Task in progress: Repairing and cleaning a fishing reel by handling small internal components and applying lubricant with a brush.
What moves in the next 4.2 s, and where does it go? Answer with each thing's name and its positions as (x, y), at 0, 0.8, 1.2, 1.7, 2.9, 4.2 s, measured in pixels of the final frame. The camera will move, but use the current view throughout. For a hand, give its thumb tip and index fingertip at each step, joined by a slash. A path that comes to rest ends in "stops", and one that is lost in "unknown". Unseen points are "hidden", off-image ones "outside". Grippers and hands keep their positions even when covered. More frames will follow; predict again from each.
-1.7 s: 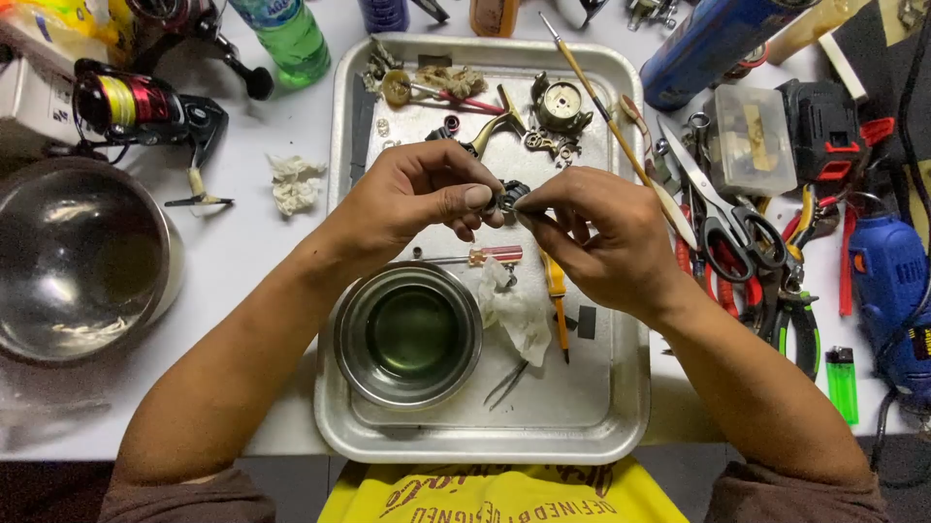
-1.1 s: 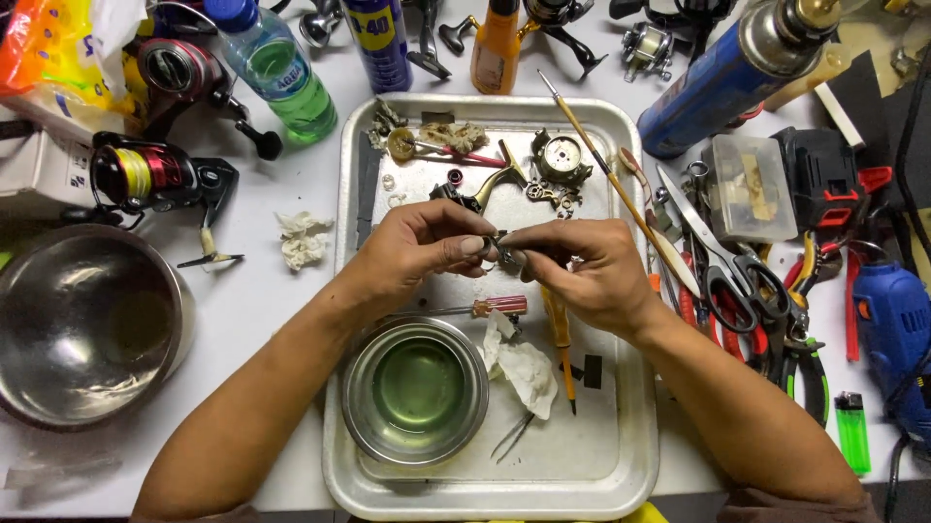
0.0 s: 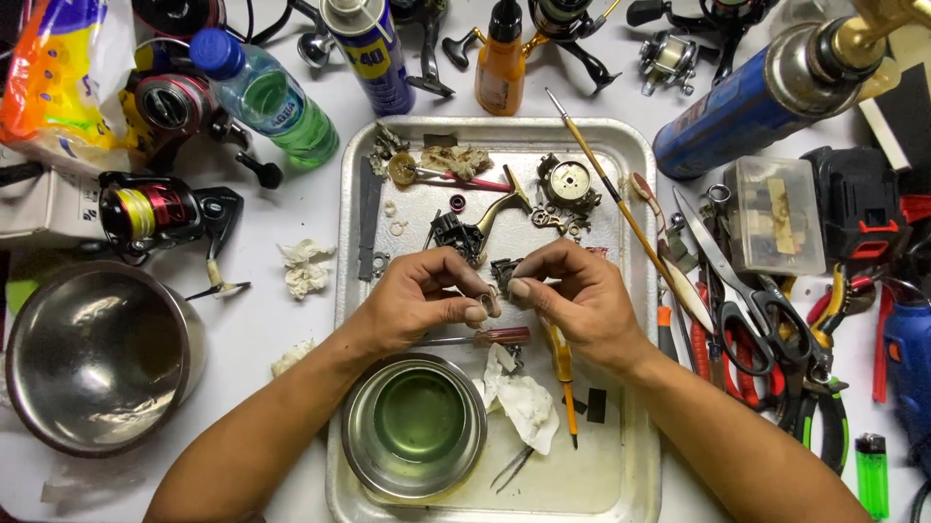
left hand: (486, 311)/(487, 283) (490, 325)/(482, 296) (495, 327)/(486, 302) (491, 318)/(484, 292) (480, 300)/(480, 272) (484, 309)/(489, 285)
right hand: (515, 282)/(513, 266) (507, 305)/(505, 296) (504, 311)/(505, 304) (517, 289)/(511, 286) (518, 286)/(515, 276) (510, 304)/(506, 303)

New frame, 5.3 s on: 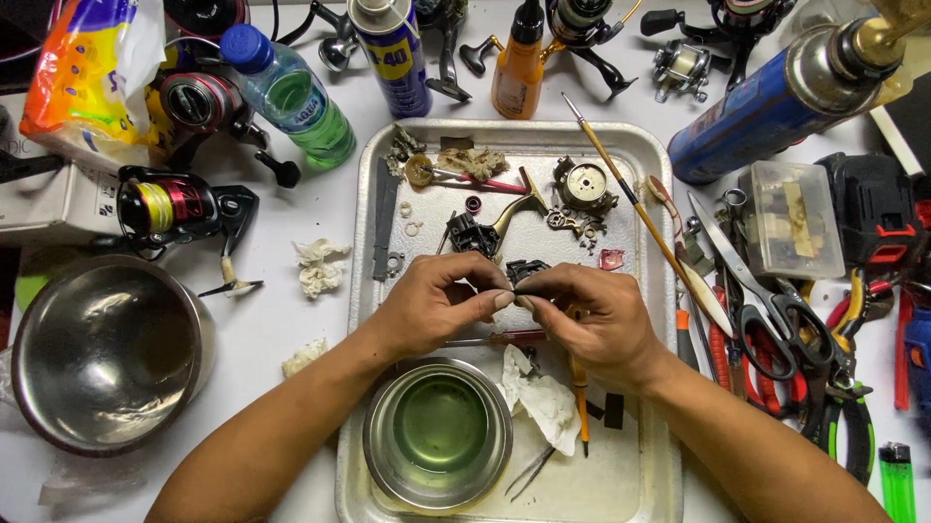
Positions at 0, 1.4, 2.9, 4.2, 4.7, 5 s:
left hand: (507, 295)/(510, 284) (508, 316)/(507, 280) stops
right hand: (530, 294)/(520, 284) (523, 305)/(515, 300) (524, 312)/(511, 305) stops

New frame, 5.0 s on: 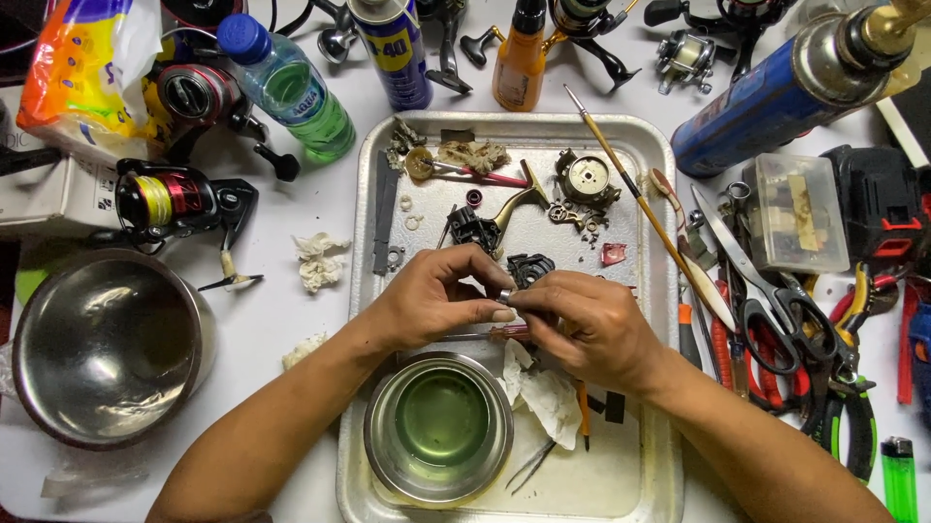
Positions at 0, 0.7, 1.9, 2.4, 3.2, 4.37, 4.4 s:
right hand: (527, 311)/(514, 304) (525, 314)/(515, 312) (525, 310)/(513, 305) (529, 313)/(517, 309) (527, 318)/(516, 313) (572, 285)/(549, 283) (572, 285)/(550, 284)

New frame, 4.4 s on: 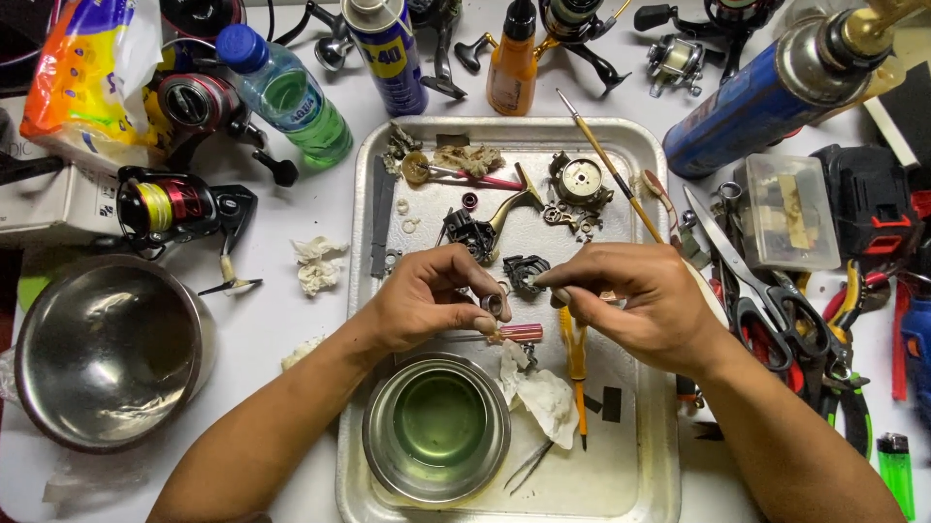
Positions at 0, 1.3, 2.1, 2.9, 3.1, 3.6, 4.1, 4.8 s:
small gray-green sandpaper piece: (535, 278) (519, 306) hidden hidden hidden hidden hidden (523, 301)
left hand: (492, 323)/(489, 288) (498, 306)/(505, 289) (504, 321)/(506, 297) (505, 324)/(507, 299) (502, 323)/(506, 302) (503, 329)/(505, 308) (503, 325)/(506, 302) (497, 311)/(502, 290)
right hand: (564, 283)/(542, 282) (543, 312)/(526, 312) (524, 326)/(513, 327) (529, 333)/(519, 331) (523, 332)/(514, 332) (523, 332)/(515, 333) (524, 331)/(515, 332) (551, 317)/(532, 313)

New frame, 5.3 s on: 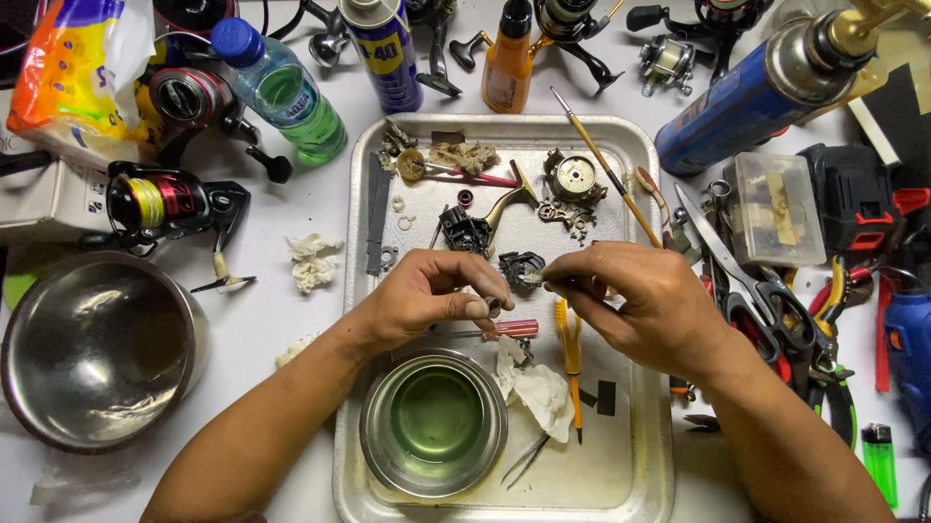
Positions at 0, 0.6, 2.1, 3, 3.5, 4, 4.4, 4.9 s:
small metal ring bearing: (492, 304) (505, 302) (503, 304) (446, 243) (462, 253) (476, 264) (479, 262) (474, 245)
small gray-green sandpaper piece: (534, 278) (525, 281) (518, 301) (464, 232) (479, 244) (490, 256) (490, 254) (481, 237)
left hand: (491, 310)/(500, 295) (498, 313)/(502, 297) (496, 311)/(496, 293) (431, 237)/(443, 228) (451, 251)/(458, 239) (471, 265)/(474, 247) (477, 264)/(478, 248) (471, 250)/(467, 236)
right hand: (564, 286)/(543, 275) (542, 290)/(526, 276) (583, 282)/(579, 273) (573, 330)/(563, 323) (606, 318)/(598, 318) (592, 352)/(554, 345) (588, 352)/(560, 337) (597, 268)/(595, 257)

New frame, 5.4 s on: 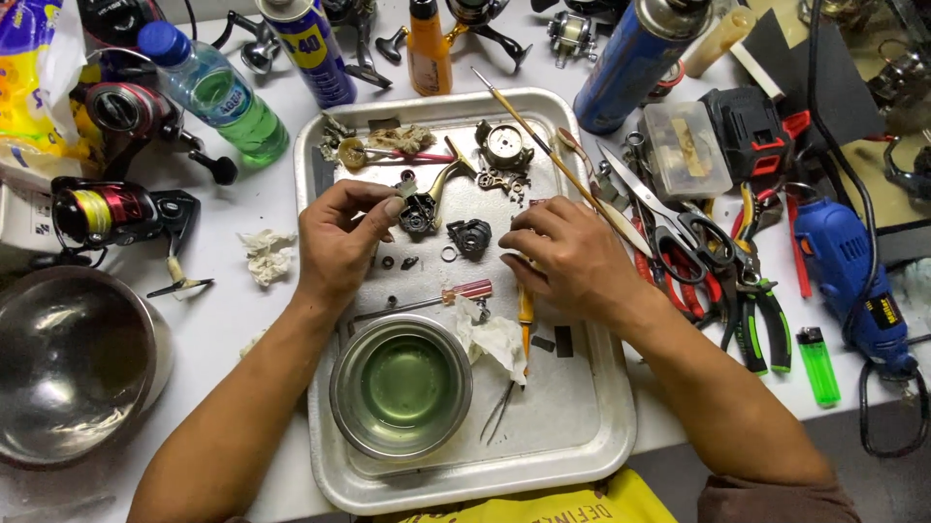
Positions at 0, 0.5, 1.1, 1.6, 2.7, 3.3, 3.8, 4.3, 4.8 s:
small metal ring bearing: (399, 196) (303, 168) outside (140, 180) (345, 218) (423, 285) (428, 275) (425, 271) (413, 248)
small gray-green sandpaper piece: (407, 187) hidden hidden hidden (357, 207) (441, 278) (447, 265) (443, 262) (428, 236)
red-handled paintbrush: (407, 155) (407, 155) (407, 155) (398, 158) (473, 141) (477, 187) (453, 218) (465, 198) (523, 156)
left hand: (399, 201)/(393, 195) (289, 165)/(291, 160) outside (128, 187)/(121, 167) (341, 227)/(344, 222) (416, 294)/(420, 271) (416, 281)/(421, 257) (413, 283)/(416, 257) (401, 260)/(404, 235)
right hand: (507, 256)/(506, 243) (589, 188)/(592, 182) (608, 179)/(617, 166) (412, 176)/(414, 156) (477, 141)/(467, 143) (473, 184)/(471, 185) (441, 214)/(450, 216) (445, 217)/(446, 218) (512, 166)/(496, 169)

